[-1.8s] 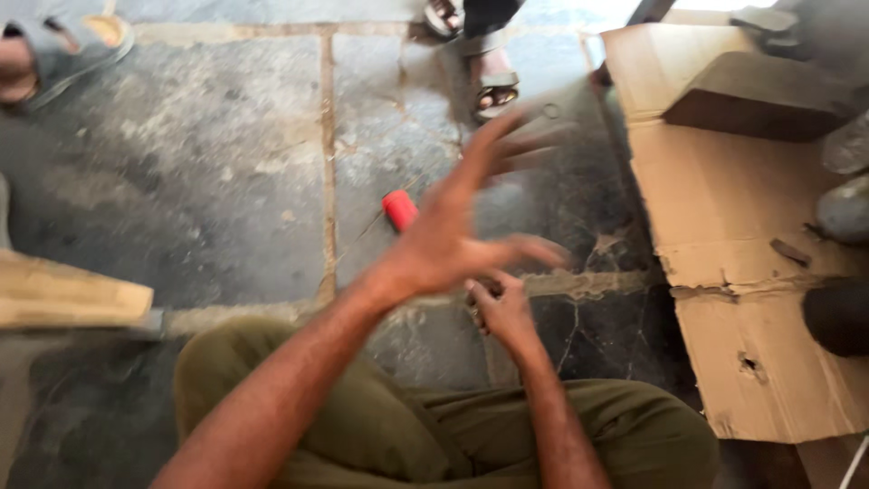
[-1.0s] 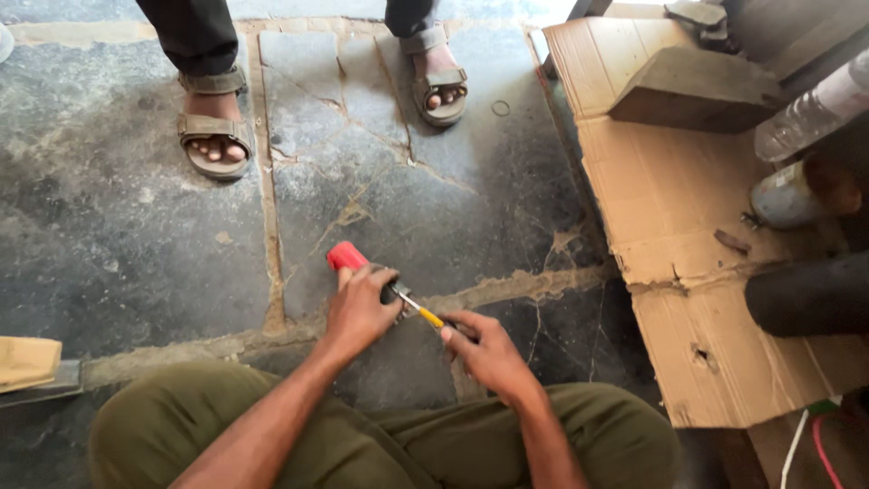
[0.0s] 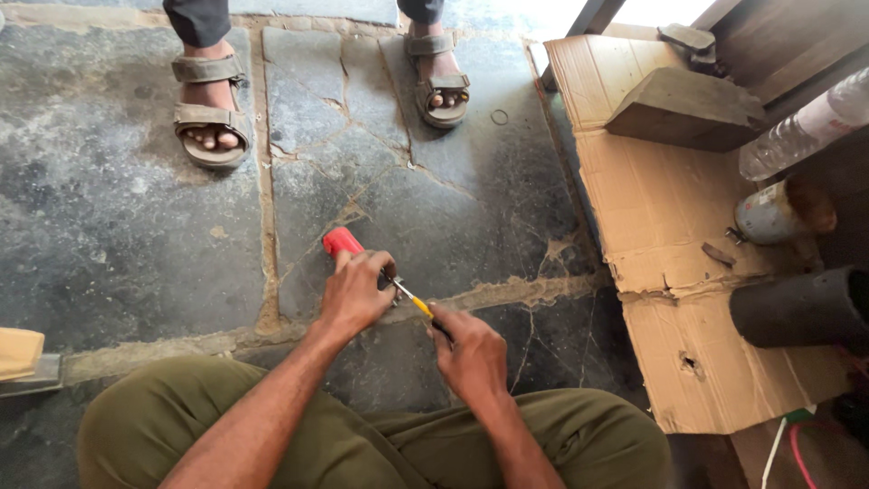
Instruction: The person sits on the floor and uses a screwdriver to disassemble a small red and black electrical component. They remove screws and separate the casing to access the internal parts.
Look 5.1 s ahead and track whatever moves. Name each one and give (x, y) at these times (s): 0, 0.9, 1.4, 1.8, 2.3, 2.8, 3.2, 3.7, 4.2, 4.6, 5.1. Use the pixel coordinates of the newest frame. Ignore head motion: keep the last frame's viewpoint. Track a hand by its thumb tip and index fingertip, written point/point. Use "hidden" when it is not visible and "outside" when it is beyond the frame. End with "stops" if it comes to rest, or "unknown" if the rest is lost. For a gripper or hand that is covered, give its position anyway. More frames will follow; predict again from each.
yellow and black screwdriver: (429, 314) (429, 316) (438, 303) (433, 305) (433, 303) (458, 292) (438, 300) stops
left hand: (395, 288)/(389, 274) (389, 294)/(381, 280) (393, 288)/(383, 276) (392, 289)/(379, 274) (391, 287)/(377, 275) (389, 284)/(377, 277) (392, 286)/(378, 275) (390, 281)/(378, 270) (395, 282)/(374, 260) (392, 283)/(378, 264) (394, 286)/(381, 264)
right hand: (436, 331)/(437, 306) (449, 322)/(437, 316) (464, 310)/(464, 300) (460, 312)/(456, 307) (459, 309)/(454, 307) (481, 297)/(479, 289) (460, 305)/(457, 305) (459, 302)/(454, 316) (462, 307)/(455, 300) stops

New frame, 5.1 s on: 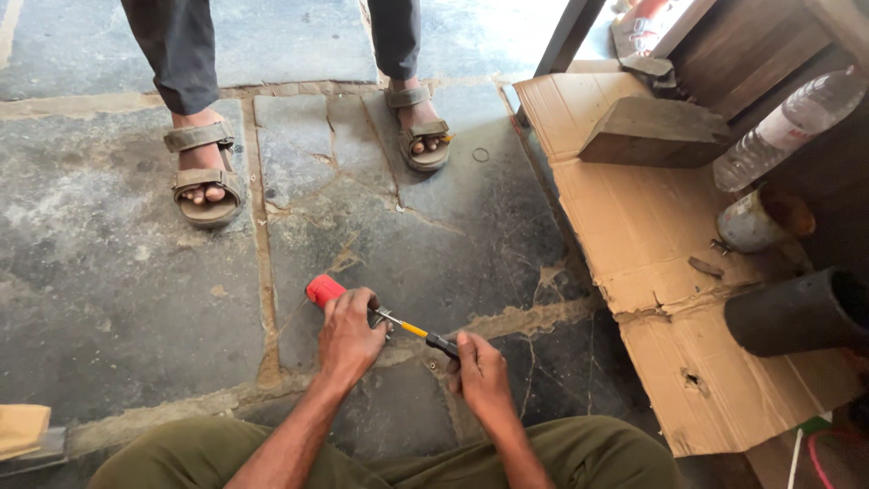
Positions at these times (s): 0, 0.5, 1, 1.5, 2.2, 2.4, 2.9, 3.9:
yellow and black screwdriver: (428, 337) (431, 331) (429, 329) (434, 345) (415, 347) (403, 347) (403, 366) (402, 362)
left hand: (387, 324)/(373, 303) (388, 324)/(374, 309) (388, 324)/(374, 310) (365, 300)/(302, 300) (352, 290)/(343, 295) (343, 279)/(358, 288) (363, 290)/(352, 287) (372, 298)/(347, 298)
right hand: (455, 340)/(449, 336) (456, 340)/(452, 333) (450, 340)/(449, 331) (441, 358)/(446, 340) (426, 359)/(423, 342) (412, 362)/(410, 343) (418, 367)/(397, 364) (404, 387)/(406, 354)

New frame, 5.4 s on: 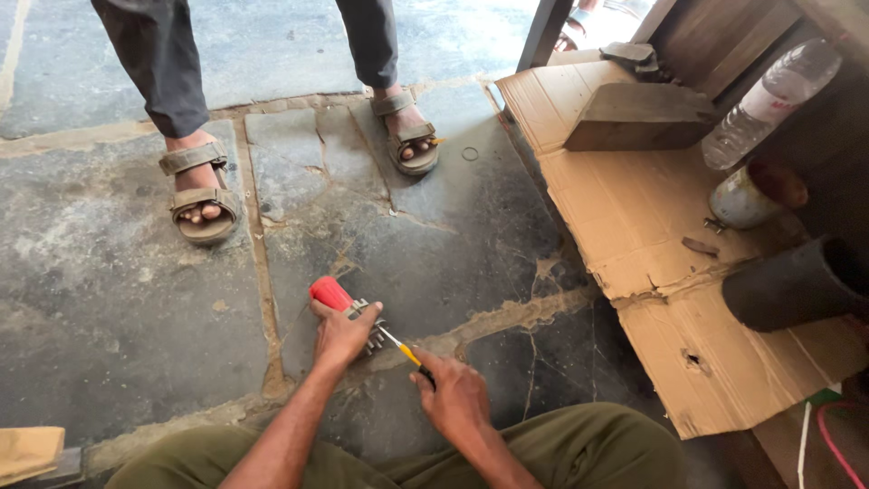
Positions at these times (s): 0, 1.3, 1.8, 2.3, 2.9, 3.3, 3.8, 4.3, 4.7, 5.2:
red and black cylindrical electrical component: (345, 308) (334, 297) (333, 298) (333, 301) (329, 305) (330, 302) (334, 301) (331, 303) (322, 304) (332, 303)
yellow and black screwdriver: (415, 360) (428, 326) (426, 325) (428, 330) (426, 332) (424, 326) (430, 327) (429, 340) (443, 331) (448, 349)
left hand: (377, 305)/(307, 302) (376, 309)/(368, 288) (376, 310)/(369, 291) (376, 309)/(369, 292) (368, 320)/(375, 302) (365, 318)/(368, 307) (368, 321)/(372, 310) (376, 325)/(379, 311) (396, 343)/(403, 330) (380, 322)/(368, 277)
right hand: (412, 373)/(415, 348) (464, 324)/(455, 333) (450, 331)/(445, 327) (456, 330)/(450, 334) (453, 329)/(451, 334) (450, 328)/(450, 327) (458, 322)/(455, 327) (448, 347)/(453, 330) (457, 336)/(466, 323) (456, 359)/(471, 345)

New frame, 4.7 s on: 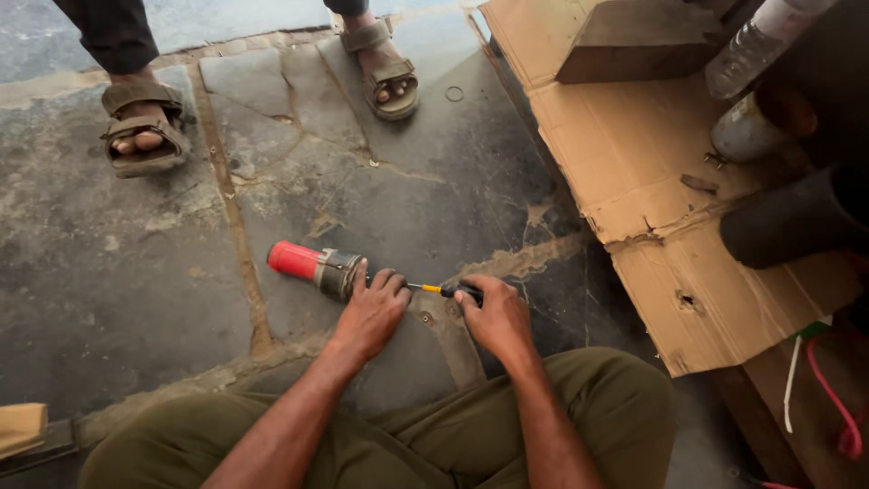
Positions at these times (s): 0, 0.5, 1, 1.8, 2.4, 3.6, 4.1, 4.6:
red and black cylindrical electrical component: (316, 268) (326, 267) (320, 277) (333, 266) (333, 266) (335, 266) (336, 268) (328, 275)
yellow and black screwdriver: (443, 289) (449, 307) (419, 299) (406, 306) (410, 308) (412, 314) (415, 311) (427, 290)
left hand: (395, 303)/(402, 290) (378, 283)/(362, 238) (379, 300)/(350, 259) (381, 280)/(361, 258) (377, 292)/(368, 269) (373, 290)/(372, 269) (375, 289)/(372, 271) (379, 281)/(366, 260)
right hand: (458, 294)/(466, 280) (457, 316)/(472, 302) (422, 310)/(423, 288) (412, 315)/(401, 299) (415, 329)/(409, 302) (413, 321)/(412, 302) (410, 314)/(405, 302) (446, 288)/(451, 279)

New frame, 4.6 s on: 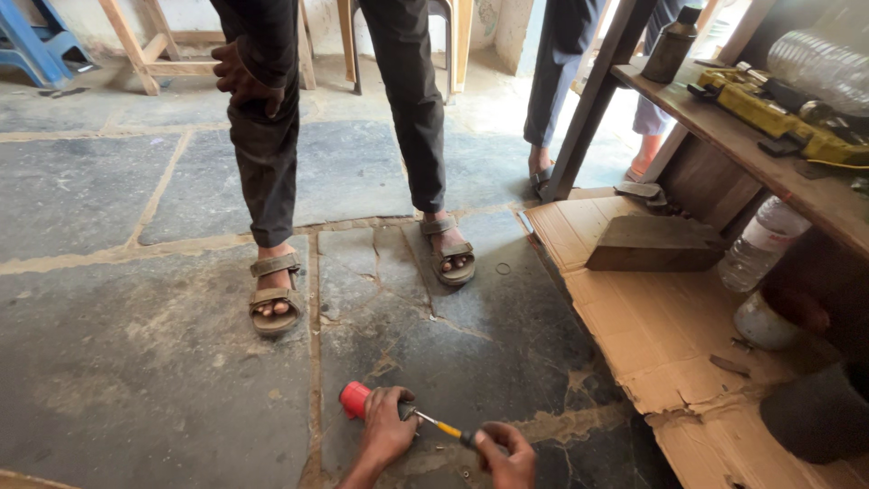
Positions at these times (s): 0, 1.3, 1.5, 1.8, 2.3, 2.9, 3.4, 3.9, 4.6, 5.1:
red and black cylindrical electrical component: (373, 406) (373, 413) (373, 411) (371, 414) (365, 419) (375, 410) (377, 411) (368, 429) (370, 420) (373, 421)
yellow and black screwdriver: (460, 435) (464, 433) (461, 437) (463, 439) (464, 435) (463, 432) (484, 432) (485, 434) (475, 421) (452, 447)
left hand: (418, 419)/(409, 396) (414, 419)/(417, 407) (413, 419)/(416, 409) (410, 420)/(413, 405) (401, 422)/(403, 405) (413, 420)/(414, 405) (415, 423)/(418, 410) (433, 439)/(435, 435) (410, 469)/(388, 411) (420, 451)/(401, 407)
right hand: (478, 434)/(483, 426) (487, 433)/(486, 435) (490, 431)/(489, 439) (490, 435)/(488, 442) (489, 431)/(491, 439) (485, 432)/(486, 436) (499, 424)/(500, 434) (499, 424)/(502, 433) (488, 432)/(488, 430) (453, 453)/(454, 438)

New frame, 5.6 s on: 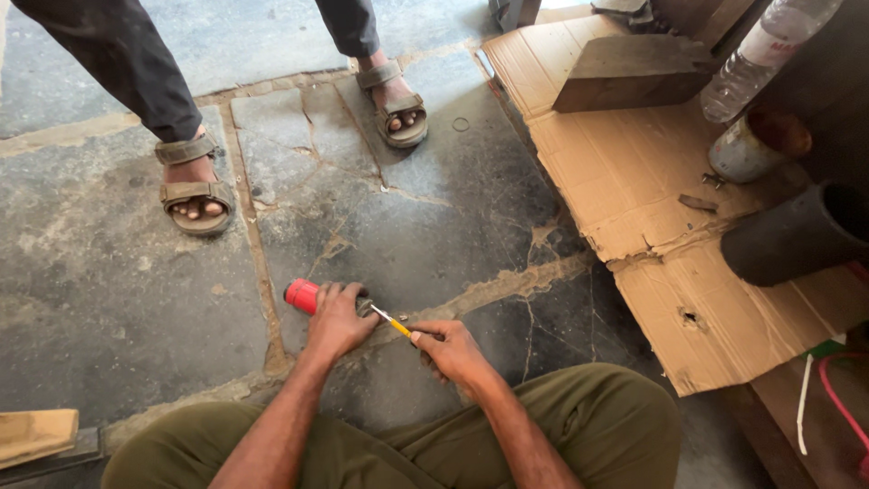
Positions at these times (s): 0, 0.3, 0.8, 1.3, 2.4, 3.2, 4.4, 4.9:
yellow and black screwdriver: (409, 334) (408, 337) (404, 342) (406, 337) (410, 338) (413, 336) (417, 308) (424, 303)
left hand: (379, 316)/(363, 293) (376, 319)/(365, 294) (376, 322)/(372, 299) (378, 323)/(374, 301) (376, 319)/(374, 298) (380, 316)/(375, 292) (379, 296)/(367, 275) (381, 296)/(370, 277)
right hand: (414, 336)/(406, 331) (413, 340)/(405, 333) (409, 343)/(398, 340) (408, 356)/(406, 331) (412, 343)/(407, 330) (409, 344)/(409, 327) (444, 304)/(440, 302) (449, 296)/(449, 298)

